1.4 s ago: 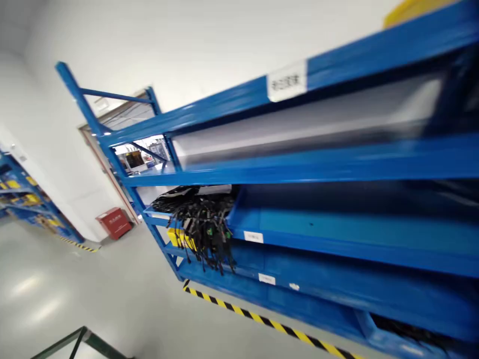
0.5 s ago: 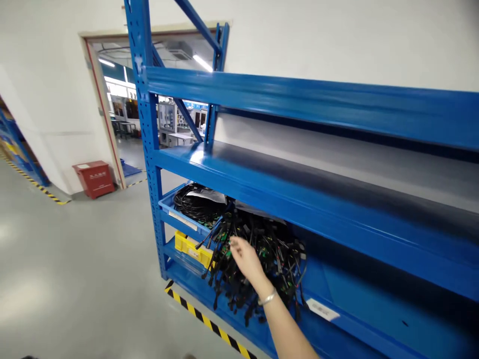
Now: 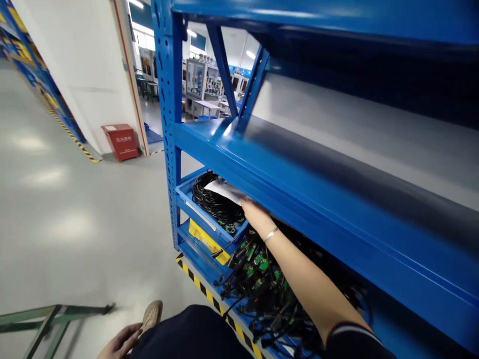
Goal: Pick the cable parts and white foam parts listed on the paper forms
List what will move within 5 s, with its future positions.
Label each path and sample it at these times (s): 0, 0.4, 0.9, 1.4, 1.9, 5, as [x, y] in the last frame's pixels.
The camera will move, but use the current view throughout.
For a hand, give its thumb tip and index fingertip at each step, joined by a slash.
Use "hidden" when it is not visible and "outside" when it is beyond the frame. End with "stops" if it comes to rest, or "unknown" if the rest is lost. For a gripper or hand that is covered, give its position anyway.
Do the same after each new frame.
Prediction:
white printed paper form: [223, 207] [210, 230] [195, 239] [195, 230] [196, 228] [217, 177]
left hand: [138, 324]/[143, 323] [158, 221]/[179, 228] [186, 209]/[190, 204] [181, 203]/[187, 199] [184, 203]/[190, 201] [212, 202]/[220, 207]

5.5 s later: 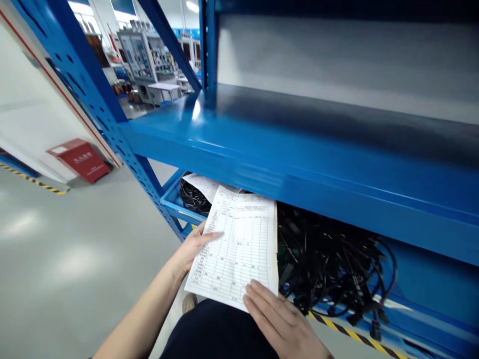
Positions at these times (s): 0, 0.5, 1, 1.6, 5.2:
stack of white and yellow paper forms: [237, 248] [227, 248] [225, 264] [230, 273] [192, 278]
left hand: [218, 233]/[222, 220] [196, 255]/[198, 236] [193, 276]/[198, 249] [196, 280]/[202, 255] unknown
right hand: [267, 319]/[244, 300] [290, 263]/[278, 239] [267, 254]/[257, 234] [264, 255]/[252, 237] [201, 265]/[205, 262]

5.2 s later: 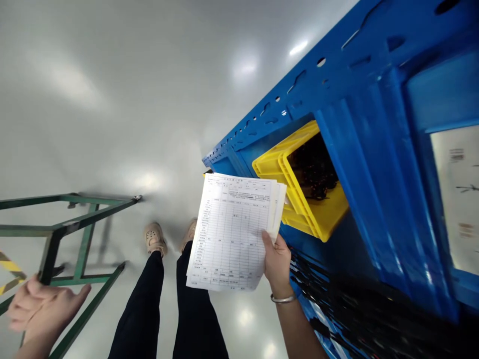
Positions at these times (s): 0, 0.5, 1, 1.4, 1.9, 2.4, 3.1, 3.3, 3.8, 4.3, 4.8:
stack of white and yellow paper forms: [234, 232] [231, 232] [219, 236] [195, 258] [176, 280] [168, 288] [164, 291] [167, 287] [175, 281] [179, 283] [180, 293]
right hand: [263, 233]/[261, 226] [263, 232]/[262, 221] [252, 234]/[251, 220] [239, 242]/[239, 223] [232, 250]/[231, 229] [227, 257]/[225, 235] [225, 259]/[225, 234] [227, 258]/[226, 232] [230, 258]/[229, 231] [234, 256]/[234, 224] [241, 262]/[236, 227]

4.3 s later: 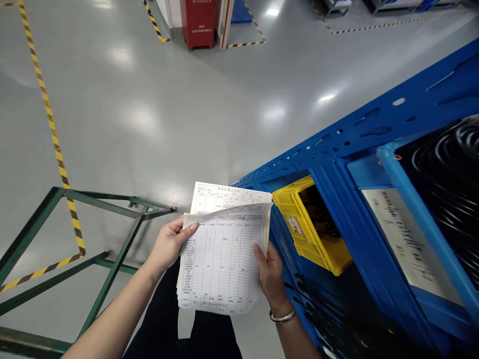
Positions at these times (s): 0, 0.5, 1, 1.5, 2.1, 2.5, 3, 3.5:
stack of white and yellow paper forms: [224, 250] [225, 255] [225, 257] [225, 263] [197, 299] [152, 318] [100, 346] [138, 315]
left hand: [198, 224]/[202, 218] [202, 223]/[205, 213] [204, 225]/[206, 214] [200, 229]/[200, 216] [143, 256]/[159, 223] [66, 263]/[108, 216] outside/[47, 211] [85, 255]/[126, 215]
right hand: [255, 247]/[256, 230] [259, 250]/[257, 231] [260, 252]/[258, 233] [258, 258]/[255, 238] [245, 287]/[239, 255] [216, 309]/[213, 260] [186, 358]/[193, 283] [195, 338]/[199, 288]

